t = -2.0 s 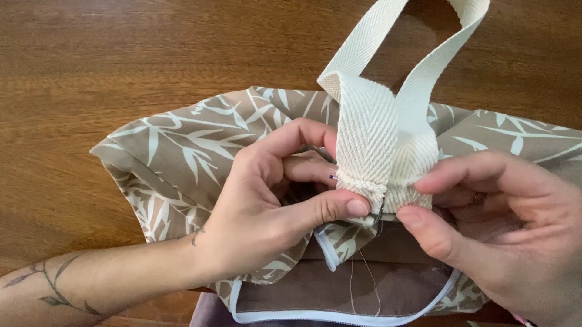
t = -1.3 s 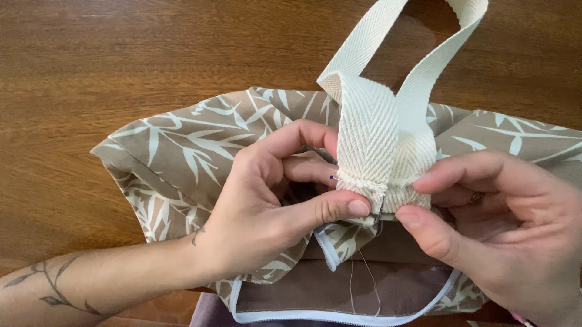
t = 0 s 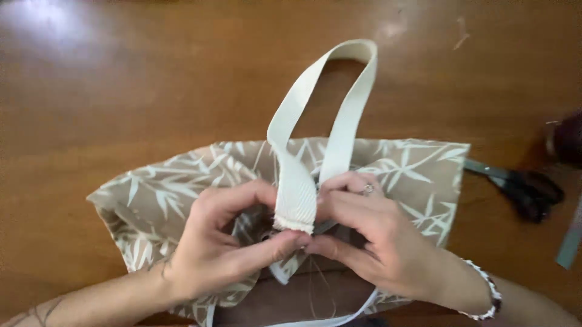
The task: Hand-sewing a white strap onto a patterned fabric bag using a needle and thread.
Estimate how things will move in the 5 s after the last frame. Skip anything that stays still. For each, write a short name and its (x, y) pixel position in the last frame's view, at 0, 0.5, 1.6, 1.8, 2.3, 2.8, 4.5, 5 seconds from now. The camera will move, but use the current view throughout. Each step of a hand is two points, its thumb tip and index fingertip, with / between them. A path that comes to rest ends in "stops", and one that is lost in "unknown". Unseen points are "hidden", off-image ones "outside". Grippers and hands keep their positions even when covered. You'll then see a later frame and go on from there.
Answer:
white herringbone strap: (293, 154) (296, 138) (297, 132) (296, 127) (304, 139) (306, 137) (300, 129) (289, 125)
taupe leaf-patterned fabric bag: (282, 227) (299, 253) (279, 204) (277, 197) (278, 185) (282, 186) (287, 190) (275, 194)
sewing needle with thread: (368, 194) (474, 139) (486, 192) hidden hidden hidden hidden hidden
left hand: (300, 238)/(292, 220) (308, 201)/(301, 189) (297, 223)/(299, 185) (293, 210)/(298, 182) (295, 205)/(300, 177) (297, 206)/(303, 177) (298, 203)/(300, 183) (283, 201)/(281, 181)
right hand: (306, 246)/(298, 225) (510, 152)/(486, 167) (529, 157)/(510, 162) (416, 185)/(405, 166) (339, 251)/(353, 212) (348, 224)/(376, 201) (422, 194)/(409, 194) unknown

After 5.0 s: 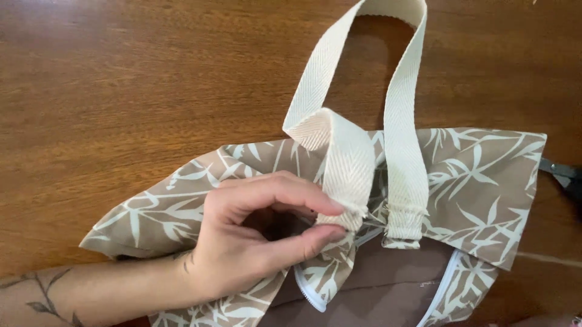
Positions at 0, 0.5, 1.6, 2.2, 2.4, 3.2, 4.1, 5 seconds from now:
white herringbone strap: (344, 129) (332, 129) (340, 126) (339, 125) (337, 127) (338, 148) (326, 163) (339, 156)
taupe leaf-patterned fabric bag: (327, 227) (313, 236) (311, 218) (313, 222) (311, 225) (321, 225) (334, 232) (336, 231)
sewing needle with thread: hidden hidden (408, 229) (397, 231) (383, 229) (353, 242) hidden hidden
left hand: (338, 237)/(335, 211) (332, 235)/(336, 214) (336, 234)/(339, 210) (337, 234)/(339, 208) (339, 233)/(342, 212) (324, 238)/(312, 237) (335, 249)/(300, 259) (340, 254)/(294, 220)

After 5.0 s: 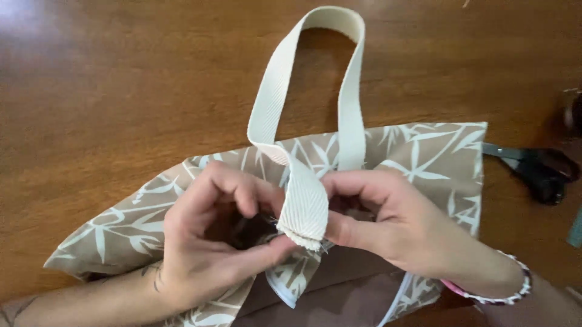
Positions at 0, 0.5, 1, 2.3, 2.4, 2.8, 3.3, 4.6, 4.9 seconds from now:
white herringbone strap: (284, 153) (268, 159) (288, 155) (302, 158) (301, 163) (277, 168) (272, 163) (277, 165) (277, 166)
taupe leaf-patterned fabric bag: (286, 223) (286, 245) (285, 235) (280, 227) (281, 229) (274, 224) (256, 211) stops
sewing needle with thread: hidden hidden hidden (335, 268) (352, 242) (336, 227) (337, 232) (341, 238) (341, 237)
left hand: (292, 243)/(245, 215) (279, 275)/(290, 279) (296, 283)/(298, 257) (314, 283)/(289, 276) (296, 291)/(293, 287) (272, 285)/(254, 291) (259, 278)/(250, 296) (267, 279)/(250, 300) (266, 277)/(249, 299)
right hand: (312, 225)/(296, 223) (299, 250)/(302, 245) (319, 237)/(312, 215) (356, 274)/(352, 266) (369, 245)/(372, 234) (364, 220)/(366, 226) (339, 235)/(329, 240) (340, 238)/(349, 228) (336, 235)/(354, 231)

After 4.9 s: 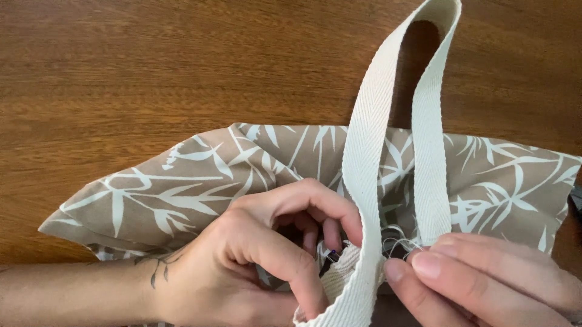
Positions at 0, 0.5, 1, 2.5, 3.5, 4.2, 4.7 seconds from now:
white herringbone strap: (362, 163) (361, 165) (360, 164) (358, 172) (420, 169) (424, 167) (425, 169)
taupe leaf-patterned fabric bag: (323, 218) (323, 219) (322, 218) (317, 223) (321, 269) (318, 261) (317, 261)
left hand: (332, 308)/outside (329, 313)/(312, 320) (330, 314)/(312, 322) (327, 318)/(323, 291) (388, 275)/(390, 257) (382, 282)/(390, 255) (382, 281)/(388, 260)
right hand: (390, 251)/(425, 258) (374, 247)/(418, 265) (386, 252)/(423, 268) (393, 297)/(390, 278) (414, 210)/(413, 220) (426, 204)/(412, 217) (441, 206)/(428, 230)

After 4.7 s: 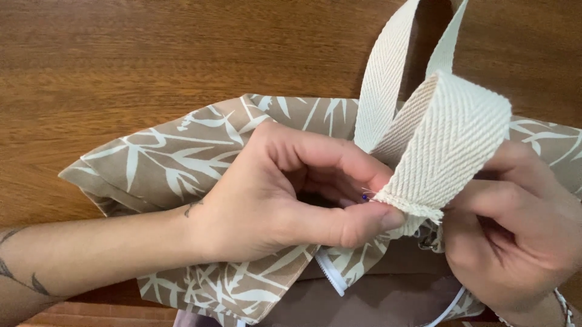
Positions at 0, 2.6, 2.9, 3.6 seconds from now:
white herringbone strap: (438, 125) (427, 111) (440, 110) (438, 106)
taupe leaf-patterned fabric bag: (327, 209) (364, 234) (369, 230) (357, 212)
left hand: (393, 224)/(400, 207) (384, 206)/(373, 193) (388, 219)/(390, 192) (389, 223)/(392, 199)

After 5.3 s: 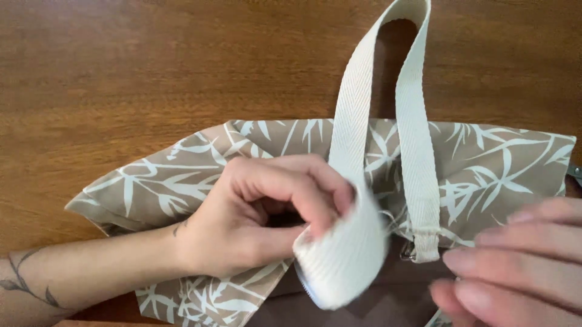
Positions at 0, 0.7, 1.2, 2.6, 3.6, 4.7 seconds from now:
white herringbone strap: (349, 154) (347, 162) (393, 156) (401, 165) (395, 164) (394, 166)
taupe leaf-patterned fabric bag: (327, 218) (326, 209) (316, 203) stops
left hand: (326, 240)/(329, 239) (343, 293)/(331, 272) (354, 290)/(332, 268) (337, 284)/(337, 283) (345, 280)/(334, 289) (342, 278)/(333, 287)
right hand: (439, 295)/(468, 287) (423, 295)/(415, 287) unknown

